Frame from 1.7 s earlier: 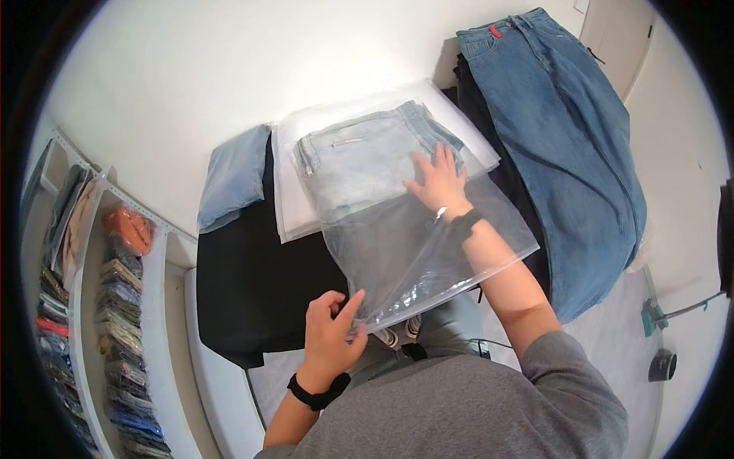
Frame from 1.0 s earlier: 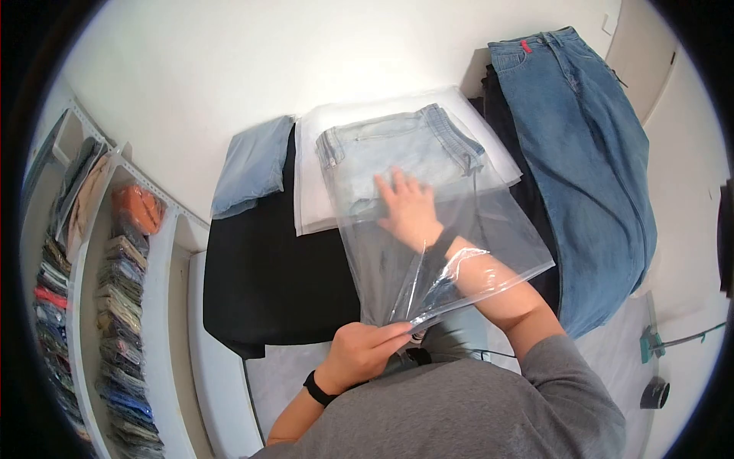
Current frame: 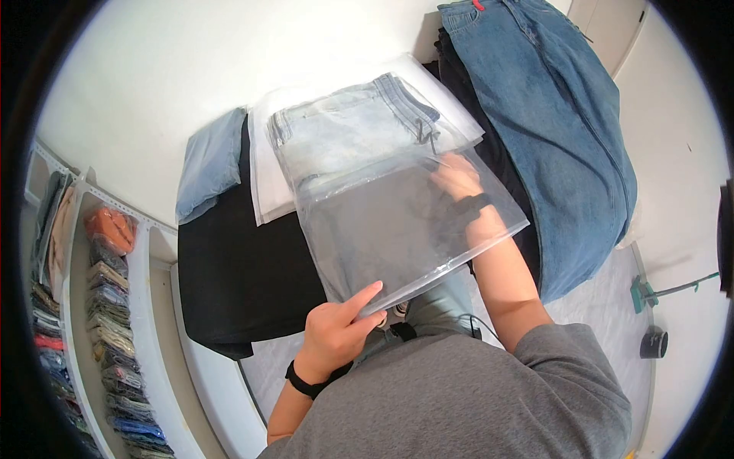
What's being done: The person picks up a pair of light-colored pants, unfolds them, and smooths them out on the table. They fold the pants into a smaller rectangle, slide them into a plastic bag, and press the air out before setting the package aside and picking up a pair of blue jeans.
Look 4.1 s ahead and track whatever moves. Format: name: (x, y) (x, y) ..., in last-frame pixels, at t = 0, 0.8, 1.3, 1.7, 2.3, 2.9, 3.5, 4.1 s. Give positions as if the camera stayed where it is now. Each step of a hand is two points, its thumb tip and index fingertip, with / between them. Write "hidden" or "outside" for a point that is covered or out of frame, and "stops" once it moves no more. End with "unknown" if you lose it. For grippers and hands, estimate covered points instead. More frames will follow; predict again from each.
clear plastic zip bag: (381, 193) (375, 189) (370, 188) (371, 185) (362, 175) (357, 174) (356, 177) (376, 191)
left hand: (371, 317)/(376, 317) (358, 323)/(368, 319) (354, 324)/(363, 320) (361, 320)/(371, 315) (359, 319)/(374, 306) (363, 315)/(372, 308) (364, 320)/(379, 308) (357, 336)/(373, 330)
right hand: (437, 171)/(442, 169) (319, 138)/(320, 127) (341, 162)/(322, 144) (337, 172)/(314, 146) (312, 112)/(314, 107) (280, 121)/(294, 111) (268, 144)/(276, 123) (426, 262)/(421, 226)

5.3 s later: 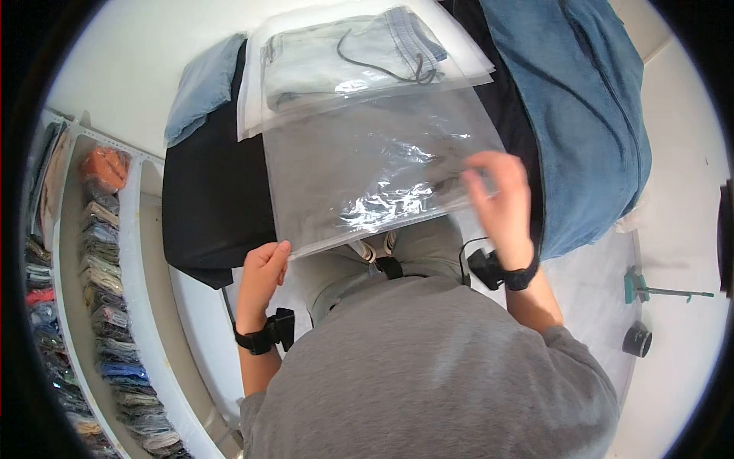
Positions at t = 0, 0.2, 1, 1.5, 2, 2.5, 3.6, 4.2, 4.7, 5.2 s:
folded light-wash denim pants: (350, 60) (350, 60) (350, 60) (350, 60) (349, 56) (354, 76) (354, 79) (353, 111) (355, 107) (349, 108)
clear plastic zip bag: (367, 126) (371, 127) (363, 120) (369, 115) (362, 101) (366, 131) (363, 128) (361, 148) (360, 109) (351, 110)
left hand: (286, 244)/(285, 266) (282, 244)/(287, 266) (268, 246)/(265, 271) (250, 112)/(253, 126) (285, 90)/(291, 96) (269, 136)/(279, 135) (262, 155)/(279, 155) (258, 188)/(264, 183) (236, 137)/(256, 153) (239, 172)/(250, 176)
right hand: (468, 179)/(471, 169) (339, 254)/(327, 240) (419, 218)/(412, 204) (447, 72)/(472, 64) (423, 68)/(429, 86) (455, 113)/(449, 109) (474, 111)/(466, 122) (502, 125)/(482, 130) (500, 123)/(484, 130) (505, 125)/(489, 136)

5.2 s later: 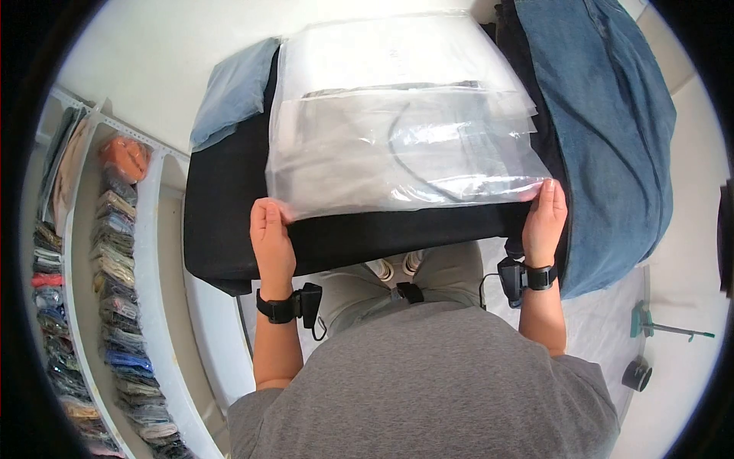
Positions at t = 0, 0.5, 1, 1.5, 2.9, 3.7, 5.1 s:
folded light-wash denim pants: (396, 147) (400, 161) (400, 157) (398, 151) (395, 149) (402, 145) (392, 140)
left hand: (275, 200)/(286, 205) (271, 174)/(286, 181) (290, 153)/(289, 146) (373, 196)/(380, 150) unknown
right hand: (546, 180)/(529, 189) (531, 151)/(515, 166) (519, 135)/(525, 124) (431, 183)/(432, 146) (429, 164)/(415, 122) (460, 159)/(436, 120) (407, 169)/(397, 128)

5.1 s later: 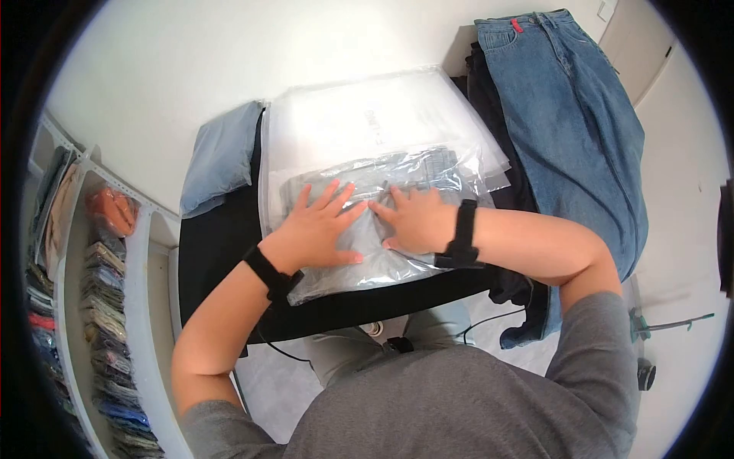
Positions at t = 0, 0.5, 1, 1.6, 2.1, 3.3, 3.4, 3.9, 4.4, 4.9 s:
folded light-wash denim pants: (378, 218) (384, 215) (378, 222) (378, 223) (378, 224) (385, 222) (385, 219) (392, 206) (365, 144) (370, 137)
clear plastic zip bag: (378, 218) (384, 215) (378, 222) (385, 218) (378, 222) (385, 222) (385, 219) (392, 206) (365, 144) (370, 137)
left hand: (358, 260)/(362, 205) (356, 257)/(358, 206) (344, 255)/(348, 209) unknown

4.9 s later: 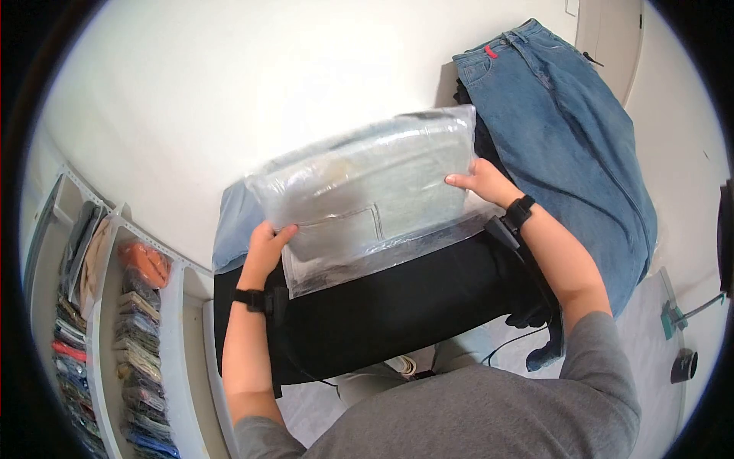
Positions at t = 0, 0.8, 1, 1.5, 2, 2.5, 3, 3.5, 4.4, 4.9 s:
folded light-wash denim pants: (369, 193) (389, 287) (389, 288) (389, 291) (390, 288) (390, 288) (365, 284) (217, 206) (238, 215) (245, 216)
clear plastic zip bag: (369, 193) (389, 287) (389, 288) (389, 291) (390, 288) (390, 288) (365, 284) (217, 206) (238, 215) (245, 216)
left hand: (295, 231)/(294, 220) (306, 315)/(313, 319) (315, 322)/(315, 316) (307, 319)/(316, 318) (315, 329)/(323, 323) (303, 323)/(324, 324) (302, 334)/(308, 309) (202, 262)/(203, 250) (250, 253)/(259, 255) (337, 298)/(335, 292)
right hand: (447, 181)/(447, 171) (472, 281)/(471, 276) (472, 287)/(470, 282) (474, 311)/(470, 278) (477, 298)/(479, 295) (484, 301)/(481, 297) (482, 255)/(476, 254) (277, 131)/(279, 126) (357, 190)/(353, 194) (579, 105)/(575, 100)

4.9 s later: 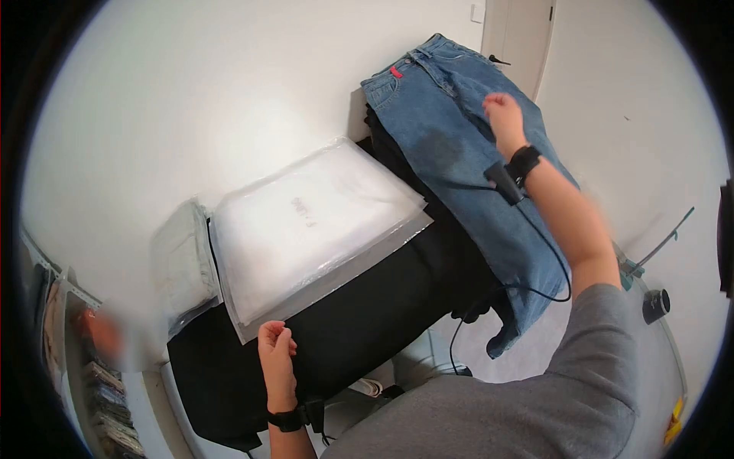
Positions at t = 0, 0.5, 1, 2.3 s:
blue jeans with red tag: (482, 166) (488, 151) (500, 137) (494, 267)
left hand: (285, 330)/(282, 325) (313, 331)/(313, 329) (313, 331)/(314, 330) (435, 298)/(448, 307)
right hand: (481, 105)/(478, 100) (418, 158)/(422, 150) (547, 84)/(529, 80) (444, 190)/(446, 174)

